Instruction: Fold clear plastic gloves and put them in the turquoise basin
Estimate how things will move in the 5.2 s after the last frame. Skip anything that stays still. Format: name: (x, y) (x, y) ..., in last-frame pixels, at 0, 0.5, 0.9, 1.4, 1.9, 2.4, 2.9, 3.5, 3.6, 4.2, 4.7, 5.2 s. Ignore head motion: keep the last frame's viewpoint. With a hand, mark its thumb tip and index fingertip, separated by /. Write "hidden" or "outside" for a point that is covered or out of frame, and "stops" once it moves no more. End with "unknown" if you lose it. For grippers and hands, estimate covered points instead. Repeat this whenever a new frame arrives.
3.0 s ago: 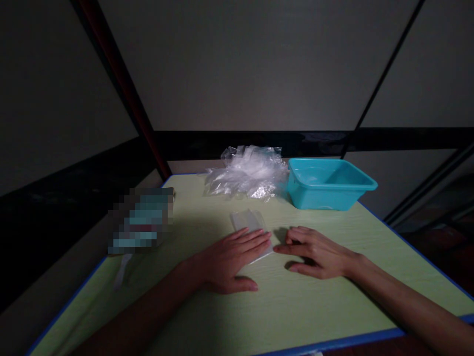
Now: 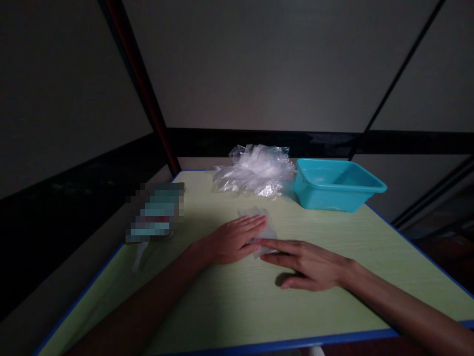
folded clear plastic glove: (258, 232) (258, 232) (258, 232) (258, 232) (258, 232) (258, 232) (258, 232) (258, 232) (258, 232) (260, 232) (259, 218) (257, 218)
left hand: (258, 248)/(270, 225) (259, 250)/(269, 225) (259, 250)/(270, 225) (261, 264)/(270, 224) (263, 265)/(272, 223) unknown
right hand: (283, 290)/(261, 259) (282, 293)/(260, 260) (283, 292)/(260, 268) (288, 256)/(277, 249) (286, 246)/(282, 246) (285, 247)/(281, 247) (285, 246)/(282, 247) (283, 245)/(285, 248) (283, 247)/(284, 248) (283, 246)/(271, 245) (269, 208)/(269, 210) (265, 212)/(266, 207)

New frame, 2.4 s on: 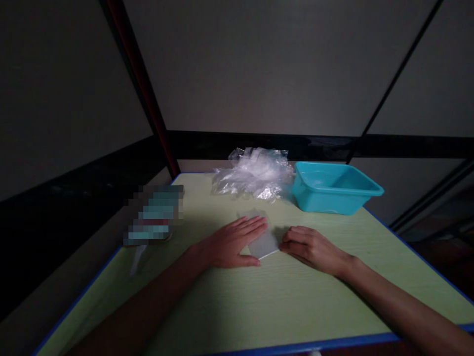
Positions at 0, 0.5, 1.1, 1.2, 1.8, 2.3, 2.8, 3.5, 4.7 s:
folded clear plastic glove: (258, 234) (258, 234) (258, 234) (258, 234) (258, 235) (258, 221) (256, 221) (253, 224) (253, 224)
right hand: (284, 251)/(279, 251) (283, 249)/(281, 250) (281, 249)/(283, 251) (282, 251)/(282, 252) (281, 250)/(270, 249) (267, 211)/(268, 214) (264, 215)/(265, 210) (247, 242)/(245, 217) (252, 238)/(252, 216)

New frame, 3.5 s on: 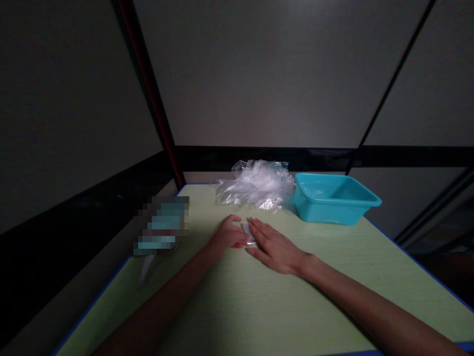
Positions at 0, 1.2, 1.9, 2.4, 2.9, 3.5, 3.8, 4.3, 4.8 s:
left hand: (252, 235)/(243, 221) (255, 248)/(256, 229) (256, 250)/(256, 230) (256, 253)/(255, 228) (257, 257)/(257, 230) (250, 249)/(250, 219) (250, 248)/(254, 222) (253, 246)/(256, 228) (252, 242)/(257, 241)
right hand: (250, 253)/(248, 227) (255, 249)/(254, 226) (257, 248)/(253, 226) (259, 246)/(258, 222) (257, 248)/(253, 225) (271, 241)/(270, 242) (269, 237)/(271, 242) (269, 238)/(269, 242) (270, 233)/(263, 232)

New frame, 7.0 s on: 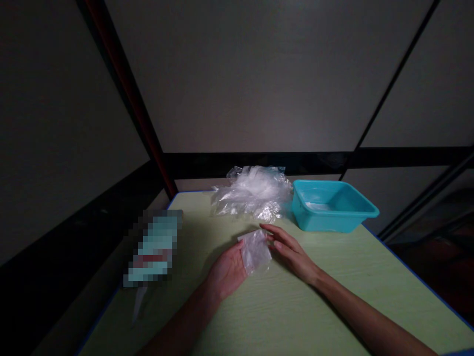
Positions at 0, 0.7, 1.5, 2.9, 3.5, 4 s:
folded clear plastic glove: (255, 251) (259, 258) (260, 258) (263, 243) stops
left hand: (248, 241)/(259, 233) (253, 244)/(261, 245) (254, 247)/(259, 237) (269, 262)/(274, 252) (267, 261)/(268, 247) (268, 261)/(271, 248)
right hand: (274, 245)/(264, 227) (268, 248)/(257, 239) (266, 250)/(256, 241) (269, 247)/(265, 226) (267, 251)/(264, 227) (269, 247)/(267, 223)

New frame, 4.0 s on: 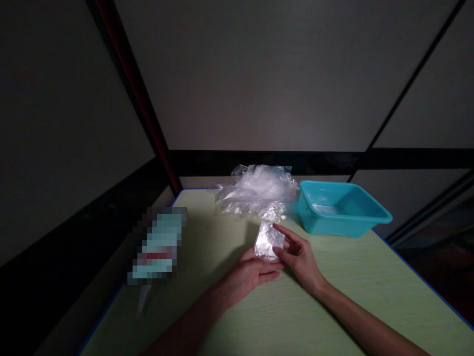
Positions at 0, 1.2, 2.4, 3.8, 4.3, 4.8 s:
folded clear plastic glove: (270, 242) (276, 236) (360, 187) (318, 257) (311, 259) (313, 257)
turquoise plastic basin: (342, 209) (342, 209) (346, 206) (356, 262) stops
left hand: (273, 264)/(275, 250) (258, 239)/(261, 244) (316, 199)/(318, 202) (301, 244)/(299, 242) (303, 246)/(301, 246) (300, 245)/(300, 242)
right hand: (274, 250)/(272, 224) (280, 246)/(280, 220) (369, 190)/(361, 173) (326, 249)/(315, 255) (317, 261)/(298, 259) (325, 242)/(305, 240)

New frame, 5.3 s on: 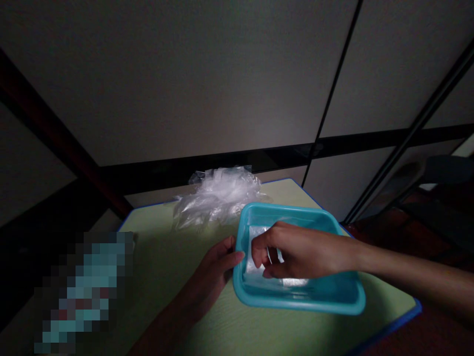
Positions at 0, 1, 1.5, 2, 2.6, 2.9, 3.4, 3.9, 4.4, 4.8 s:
folded clear plastic glove: (264, 260) (265, 264) (268, 269) (269, 270) (273, 267) (274, 260) (279, 225) (284, 201) (280, 197) hidden
turquoise plastic basin: (297, 259) (297, 262) (305, 268) (310, 271) (311, 265) (307, 256) (304, 217) (293, 195) stops
left hand: (247, 254)/(248, 253) (247, 255)/(251, 252) (249, 260)/(257, 253) (252, 267)/(260, 256) (253, 259)/(262, 250) (253, 252)/(262, 244) (267, 218)/(263, 221) (276, 196)/(269, 203) (274, 190)/(267, 196) (249, 227)/(244, 227)
right hand: (268, 270)/(260, 273) (269, 257)/(263, 257) (275, 271)/(262, 267) (274, 283)/(258, 270) (280, 268)/(263, 259) (283, 255)/(265, 249) (304, 199)/(299, 199) (318, 176)/(316, 173) (319, 177)/(318, 175) (275, 198)/(265, 196)

